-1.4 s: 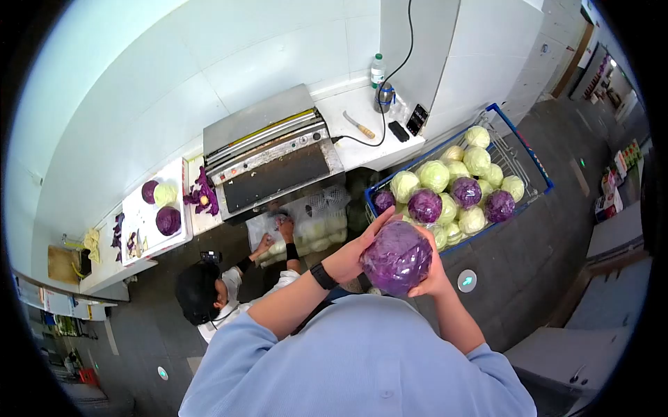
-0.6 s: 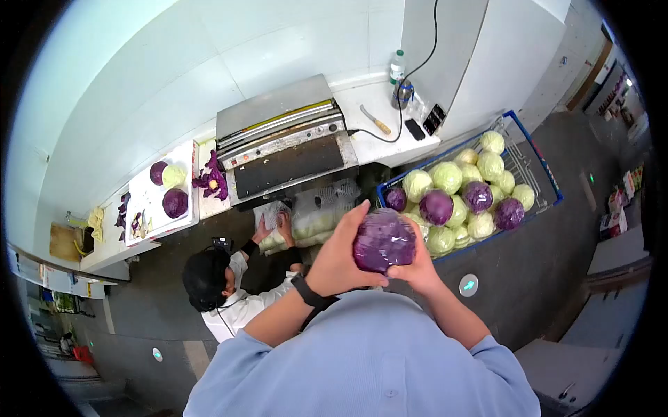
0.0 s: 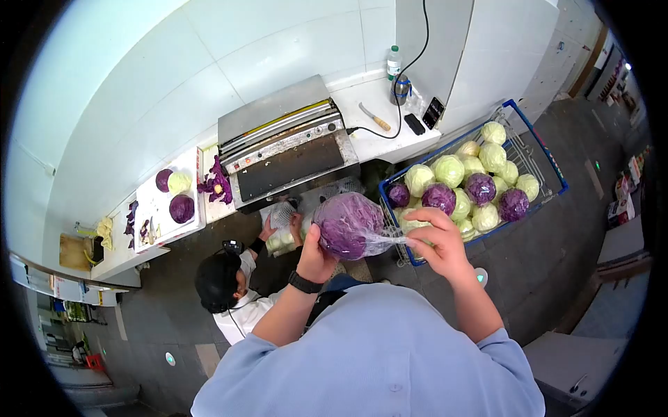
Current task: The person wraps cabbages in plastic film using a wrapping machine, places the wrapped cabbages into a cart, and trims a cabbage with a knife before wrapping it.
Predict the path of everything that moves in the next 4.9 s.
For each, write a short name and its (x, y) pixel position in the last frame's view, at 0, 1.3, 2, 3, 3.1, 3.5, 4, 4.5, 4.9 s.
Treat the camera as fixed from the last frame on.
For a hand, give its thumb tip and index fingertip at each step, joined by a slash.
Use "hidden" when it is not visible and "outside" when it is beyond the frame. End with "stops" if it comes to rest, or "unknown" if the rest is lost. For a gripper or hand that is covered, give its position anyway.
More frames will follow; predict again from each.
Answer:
film-wrapped purple cabbage: (349, 226) (362, 225) (383, 214) (347, 190) (339, 193) (298, 181) (283, 166) (342, 155) (412, 163)
left hand: (313, 223)/(338, 211) (314, 241)/(343, 208) (386, 265)/(347, 189) (342, 214)/(333, 162) (327, 209)/(326, 160) (266, 169)/(289, 156) (248, 153)/(273, 147) (321, 133)/(334, 130) (414, 155)/(411, 144)
right hand: (409, 241)/(413, 237) (397, 197)/(393, 207) (436, 193)/(409, 169) (379, 159)/(365, 156) (362, 164)/(351, 161) (326, 145)/(315, 148) (309, 144)/(303, 143) (374, 146)/(366, 140) (400, 176)/(436, 152)

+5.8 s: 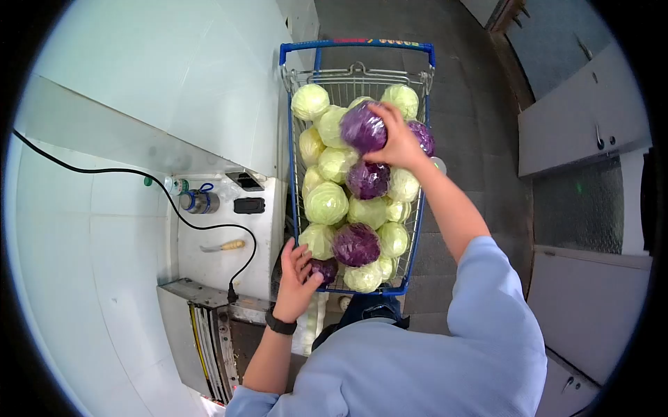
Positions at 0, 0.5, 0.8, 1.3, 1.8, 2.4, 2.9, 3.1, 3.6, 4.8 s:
film-wrapped purple cabbage: (364, 127) (371, 111) (370, 112) (366, 112) (374, 128) stops
purple cabbage: outside outside outside outside outside outside outside outside (217, 405) (187, 409)
left hand: (321, 274)/(292, 240) (321, 289)/(304, 263) (324, 291)/(310, 268) (329, 310)/(326, 291) outside/(227, 406) outside outside outside outside outside/(176, 410)
right hand: (368, 158)/(371, 105) (375, 133)/(381, 90) (372, 135)/(385, 93) (362, 124)/(373, 96) (260, 346)/(245, 337) (287, 416)/(284, 411) outside outside (204, 404)/(200, 392) (177, 402)/(167, 378)

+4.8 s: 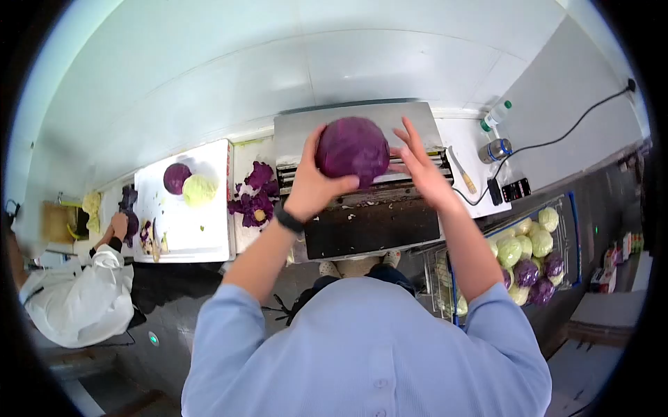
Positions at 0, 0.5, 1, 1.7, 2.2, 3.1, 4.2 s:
purple cabbage: (353, 152) (369, 126) (370, 130) (368, 130) (380, 128) (375, 132) (373, 131)
left hand: (360, 183)/(326, 126) (374, 150)/(354, 102) (357, 130)/(348, 115) (360, 122)/(353, 109) (381, 142)/(368, 103) (369, 124)/(349, 112) (368, 125)/(350, 109)
right hand: (400, 146)/(400, 125) (384, 150)/(376, 104) (385, 154)/(383, 105) (383, 152)/(387, 110) (386, 153)/(386, 107) (389, 156)/(385, 107) (380, 133)/(388, 111)

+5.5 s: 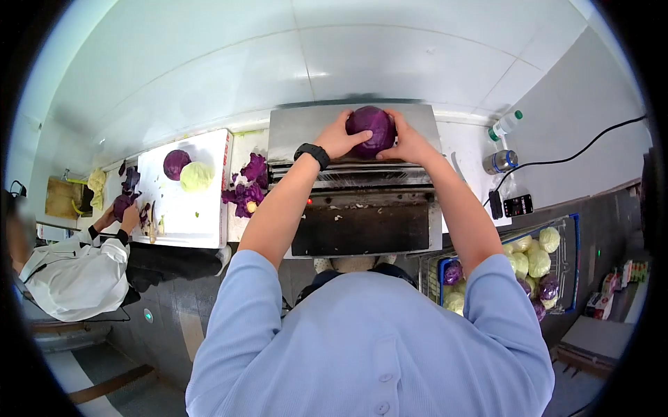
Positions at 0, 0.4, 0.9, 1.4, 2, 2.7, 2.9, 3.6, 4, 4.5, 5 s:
clear plastic film sheet: hidden hidden (364, 176) (373, 175) stops
left hand: (369, 133)/(352, 111) (360, 124)/(350, 112) (353, 116)/(345, 109) (308, 179)/(310, 175) (322, 185)/(321, 185) (319, 177)/(318, 176) (318, 184)/(319, 183) (321, 177)/(321, 175) (318, 172)/(318, 169) (322, 175)/(321, 170) (324, 173)/(324, 167)
right hand: (379, 159)/(385, 111) (379, 157)/(387, 110) (378, 152)/(392, 111) (442, 172)/(443, 164) (443, 182)/(441, 177) (434, 174)/(433, 171) (434, 174)/(433, 171) (433, 177)/(432, 172) (435, 171)/(433, 168) (434, 174)/(435, 172) (433, 171)/(432, 164)

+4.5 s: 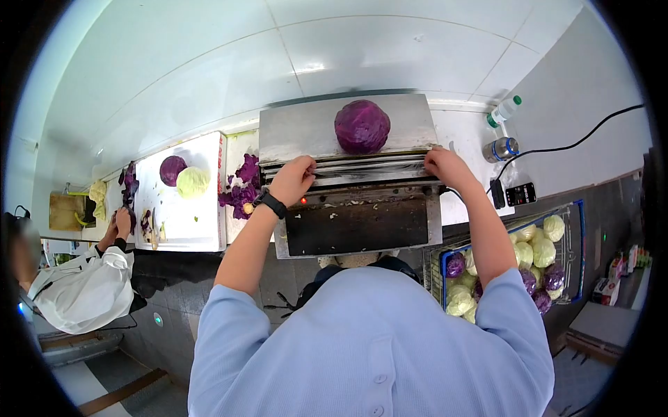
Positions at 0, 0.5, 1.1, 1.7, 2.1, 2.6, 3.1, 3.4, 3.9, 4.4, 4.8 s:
clear plastic film sheet: (371, 169) (371, 168) (371, 178) (372, 206) (369, 153) (360, 125) stops
left hand: (312, 175)/(312, 169) (315, 172)/(315, 166) (312, 191)/(310, 188) (294, 241)/(292, 236) (250, 160)/(249, 151) (305, 85)/(302, 88) (291, 92)/(294, 89) (356, 102)/(358, 100) (338, 98)/(335, 97) (342, 98)/(337, 105) (362, 131)/(341, 109)
right hand: (430, 167)/(431, 164) (429, 163)/(427, 156) (432, 180)/(434, 177) (459, 225)/(462, 220) (494, 154)/(497, 148) (400, 79)/(404, 81) (413, 87)/(418, 86) (354, 92)/(351, 85) (383, 87)/(387, 87) (381, 93)/(386, 96) (366, 149)/(371, 100)

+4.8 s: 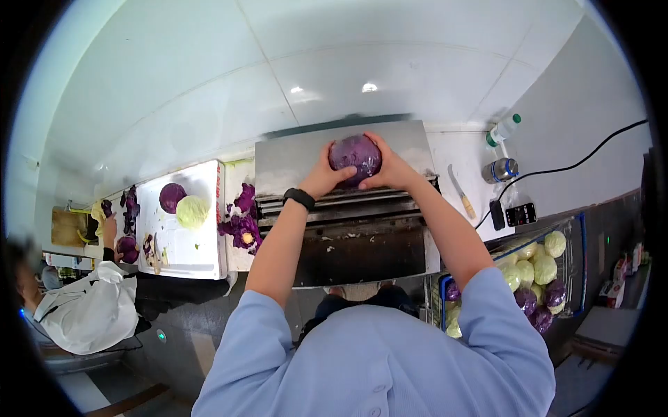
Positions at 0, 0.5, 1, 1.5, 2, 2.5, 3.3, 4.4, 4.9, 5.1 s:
purple cabbage: (355, 161) (359, 182) (363, 225) (367, 222) (367, 243) (367, 261) (398, 355) outside outside (461, 410)
clear plastic film sheet: (355, 164) (359, 185) (363, 224) (366, 220) (365, 235) (365, 249) (391, 357) outside outside (462, 415)
left hand: (356, 167)/(336, 142) (360, 206)/(334, 164) (367, 257)/(339, 201) (370, 259)/(339, 200) (364, 277)/(335, 227) (366, 292)/(339, 245) (371, 340)/(368, 340) outside outside/(472, 399) outside/(482, 397)
right hand: (361, 186)/(366, 132) (363, 212)/(371, 155) (370, 266)/(380, 191) (369, 251)/(380, 193) (370, 274)/(379, 215) (369, 287)/(378, 235) (410, 380)/(414, 345) outside outside outside/(487, 403)

